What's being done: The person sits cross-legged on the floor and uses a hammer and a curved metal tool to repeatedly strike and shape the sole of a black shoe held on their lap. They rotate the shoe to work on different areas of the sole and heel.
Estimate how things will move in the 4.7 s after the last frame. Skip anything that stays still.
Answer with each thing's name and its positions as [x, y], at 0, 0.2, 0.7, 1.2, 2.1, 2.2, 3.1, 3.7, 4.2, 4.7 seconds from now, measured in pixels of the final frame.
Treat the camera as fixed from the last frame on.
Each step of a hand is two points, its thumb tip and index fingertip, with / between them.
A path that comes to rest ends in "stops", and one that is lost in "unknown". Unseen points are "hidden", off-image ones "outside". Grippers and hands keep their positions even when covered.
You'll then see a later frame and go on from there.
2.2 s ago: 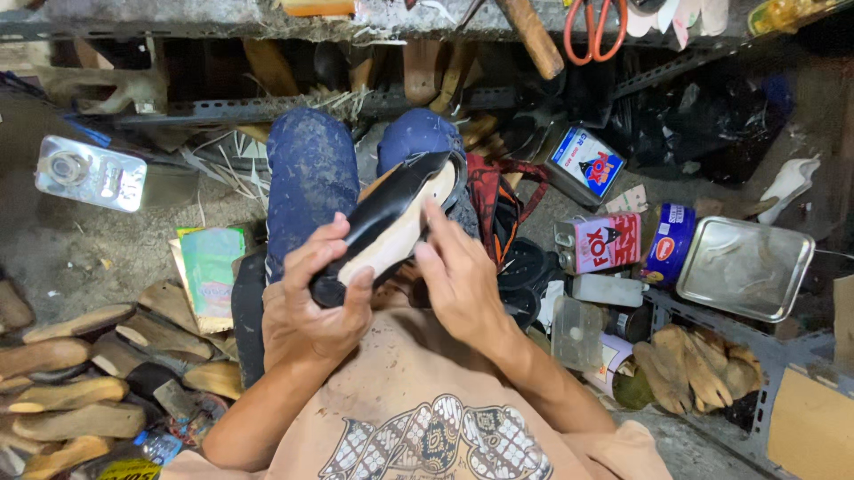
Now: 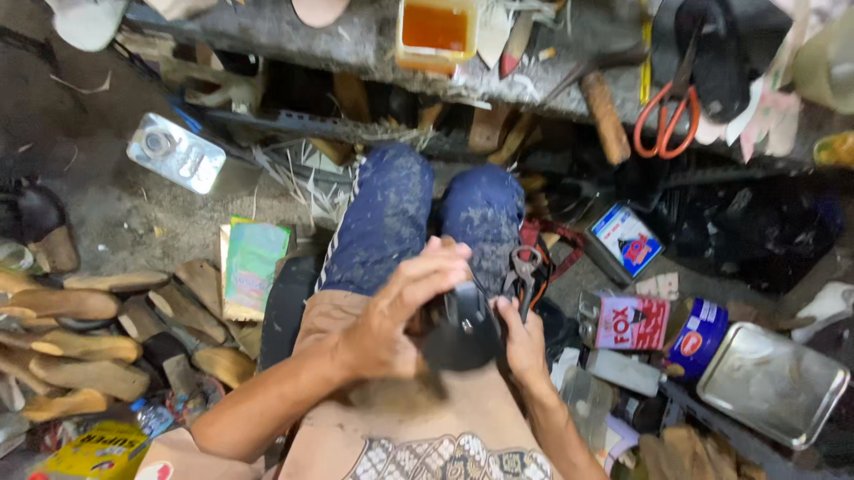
black shoe on wooden last: [460, 320] [440, 308] [436, 275] [448, 236] [444, 230] [444, 230] [444, 236] [442, 273] stops
metal lasting pliers: [522, 283] [518, 296] [519, 299] [473, 298] [467, 268] [467, 267] [471, 287] [517, 300] [492, 233] [499, 224]
left hand: [466, 364]/[456, 277] [452, 359]/[416, 278] [454, 323]/[420, 213] [467, 185]/[471, 185] [459, 181]/[473, 168] [459, 180]/[472, 168] [459, 240]/[449, 183] [472, 210]/[465, 176] [462, 243]/[463, 181] [464, 244]/[463, 183]
right hand: [501, 305]/[495, 320] [500, 307]/[486, 313] [492, 316]/[486, 325] [471, 328]/[470, 300] [465, 291]/[457, 278] [464, 289]/[456, 275] [475, 317]/[470, 322] [510, 324]/[511, 293] [503, 271]/[506, 223] [503, 270]/[498, 216]

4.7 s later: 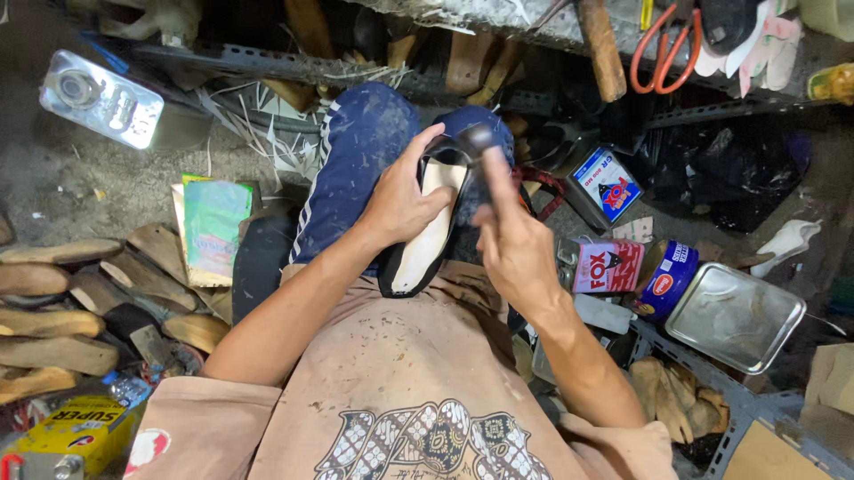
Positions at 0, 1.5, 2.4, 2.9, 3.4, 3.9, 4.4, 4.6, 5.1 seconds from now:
black shoe on wooden last: [424, 221] [444, 218] [417, 201] [422, 159] [430, 157] [431, 150] [429, 131] stops
metal lasting pliers: [486, 167] [497, 245] [524, 255] [456, 225] [451, 217] [455, 206] [459, 181] [459, 180] [458, 188]
left hand: [446, 190]/[443, 120] [453, 263]/[448, 164] [402, 237]/[406, 204] [405, 184]/[405, 146] [410, 193]/[413, 163] [407, 182]/[413, 140] [415, 152]/[418, 110] [416, 149]/[420, 107] [412, 158]/[421, 113]
right hand: [490, 218]/[485, 157] [483, 249]/[481, 230] [510, 265]/[493, 263] [461, 254]/[457, 230] [456, 245]/[457, 216] [466, 243]/[460, 220] [471, 219]/[469, 223] [464, 211]/[468, 212] [459, 218]/[463, 202]

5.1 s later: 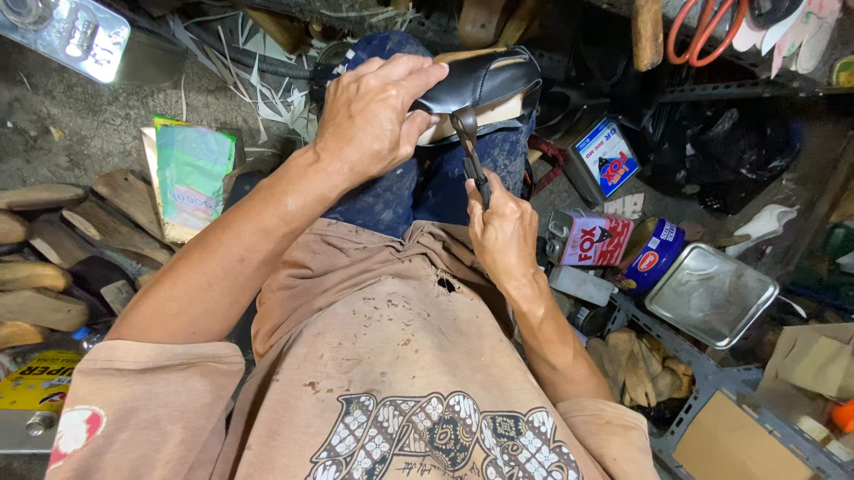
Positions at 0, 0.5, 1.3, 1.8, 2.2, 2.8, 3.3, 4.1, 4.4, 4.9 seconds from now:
black shoe on wooden last: [456, 91] [467, 100] [473, 98] [464, 105] [489, 118] [489, 118] [487, 101] [456, 117] [453, 120] [443, 119]
metal lasting pliers: [472, 156] [473, 176] [528, 146] [509, 170] [528, 157] [516, 159] [522, 154] [505, 140] [509, 144] [477, 201]
left hand: [428, 119]/[443, 68] [464, 120]/[458, 60] [461, 114]/[470, 61] [449, 128]/[504, 54] [469, 142]/[518, 76] [474, 139]/[522, 82] [513, 98]/[516, 51] [474, 129]/[515, 49] [459, 145]/[516, 54] [412, 149]/[427, 86]
right hand: [472, 189]/[476, 172] [475, 201]/[481, 199] [510, 185]/[525, 148] [509, 201]/[508, 192] [529, 193]/[539, 160] [518, 205]/[526, 173] [520, 193]/[520, 169] [507, 181]/[527, 135] [501, 186]/[513, 144] [472, 226]/[465, 233]

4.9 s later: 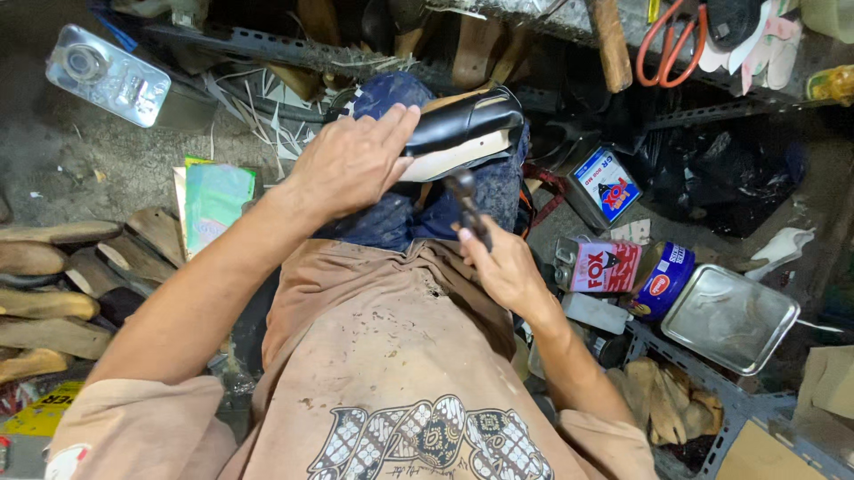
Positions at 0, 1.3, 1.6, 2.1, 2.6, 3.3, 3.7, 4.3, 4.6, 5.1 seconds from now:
black shoe on wooden last: [434, 136] [436, 143] [438, 137] [446, 146] [440, 166] [445, 168] [446, 160] [453, 157] [451, 153] [451, 149]
metal lasting pliers: [470, 211] [447, 198] [451, 196] [459, 224] [474, 247] stops
wooden-handled hammer: [610, 36] [610, 36] [610, 36] [610, 36] outside [453, 91] [479, 138] [449, 173] [438, 197] [447, 231]
left hand: [407, 163]/[418, 108] [412, 170]/[409, 127] [413, 170]/[410, 128] [437, 177]/[417, 121] [425, 181]/[406, 159] [439, 189]/[416, 160] [443, 189]/[418, 158] [453, 202]/[418, 153] [462, 214]/[423, 151] [454, 227]/[419, 157]
right hand: [466, 233]/[461, 241] [479, 228]/[481, 216] [473, 231]/[472, 214] [472, 242]/[483, 240] [594, 10]/outside [462, 109]/[447, 100] [473, 156]/[476, 173] [478, 192]/[472, 183] [477, 216]/[469, 197] [468, 232]/[473, 229]

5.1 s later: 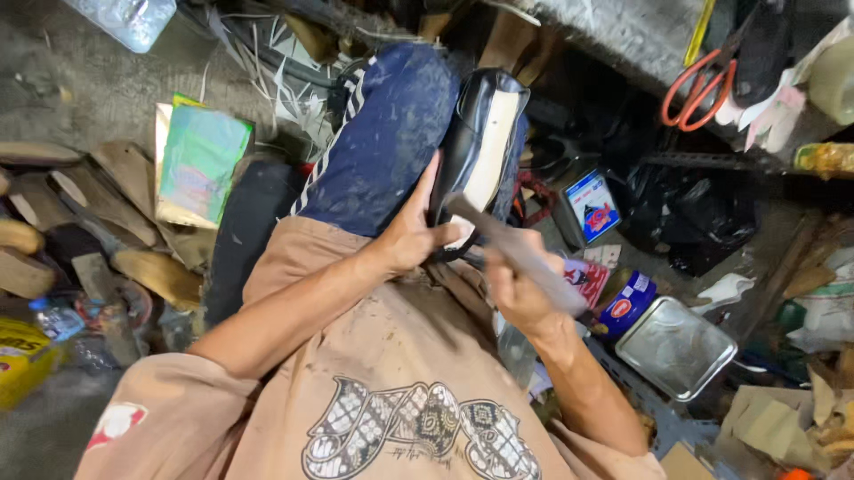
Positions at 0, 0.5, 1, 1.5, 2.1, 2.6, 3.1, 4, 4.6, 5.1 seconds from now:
black shoe on wooden last: [476, 160] [450, 158] [449, 155] [444, 165] [461, 181] [463, 181] [515, 158] [472, 233] [453, 151] [477, 150]
wooden-handled hammer: [514, 253] [551, 232] [466, 196] [556, 184] [611, 202] [628, 136] [681, 15] [675, 49] stops
left hand: [465, 237]/[441, 162] [409, 195]/[421, 151] [418, 198]/[424, 156] [413, 203]/[424, 162] [412, 219]/[429, 194] [427, 238]/[425, 190] [525, 184]/[520, 105] [464, 282]/[482, 225] [440, 178]/[441, 156] [463, 185]/[473, 155]
right hand: [488, 247]/[492, 245] [526, 228]/[510, 220] [445, 193]/[455, 195] [539, 181]/[544, 180] [566, 216]/[567, 218] [582, 149]/[592, 145] [649, 25]/outside [523, 224]/[525, 199] [468, 174]/[479, 151] [509, 212]/[525, 194]

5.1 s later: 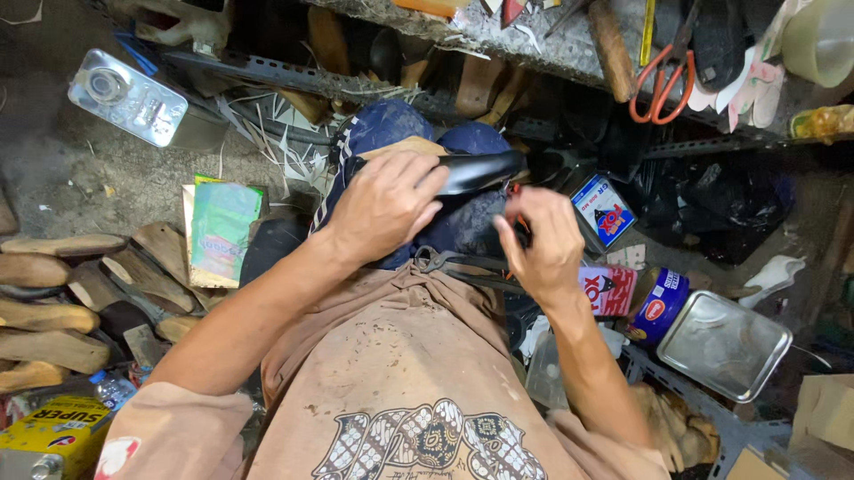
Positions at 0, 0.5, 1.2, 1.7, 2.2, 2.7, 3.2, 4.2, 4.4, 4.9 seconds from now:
black shoe on wooden last: [447, 169] [433, 177] [434, 183] [439, 184] [442, 181] [446, 156] [453, 156] [450, 164] [451, 165] [458, 156]
metal lasting pliers: [467, 268] [506, 287] [451, 246] [459, 248] [456, 240] [459, 201] [459, 205] [452, 218] [451, 217] [476, 203]
left hand: [440, 204]/[444, 175] [399, 205]/[404, 165] [406, 210]/[418, 177] [410, 216]/[421, 183] [412, 212]/[423, 178] [416, 180]/[425, 139] [415, 185]/[429, 143] [421, 203]/[433, 145] [437, 184]/[438, 142] [432, 174]/[432, 147]
right hand: [488, 221]/[499, 202] [511, 288]/[480, 288] [451, 273]/[448, 264] [457, 274]/[455, 254] [454, 270]/[455, 269] [462, 237]/[473, 239] [460, 237]/[465, 218] [460, 245]/[461, 226] [459, 246]/[462, 229] [468, 239]/[486, 206]

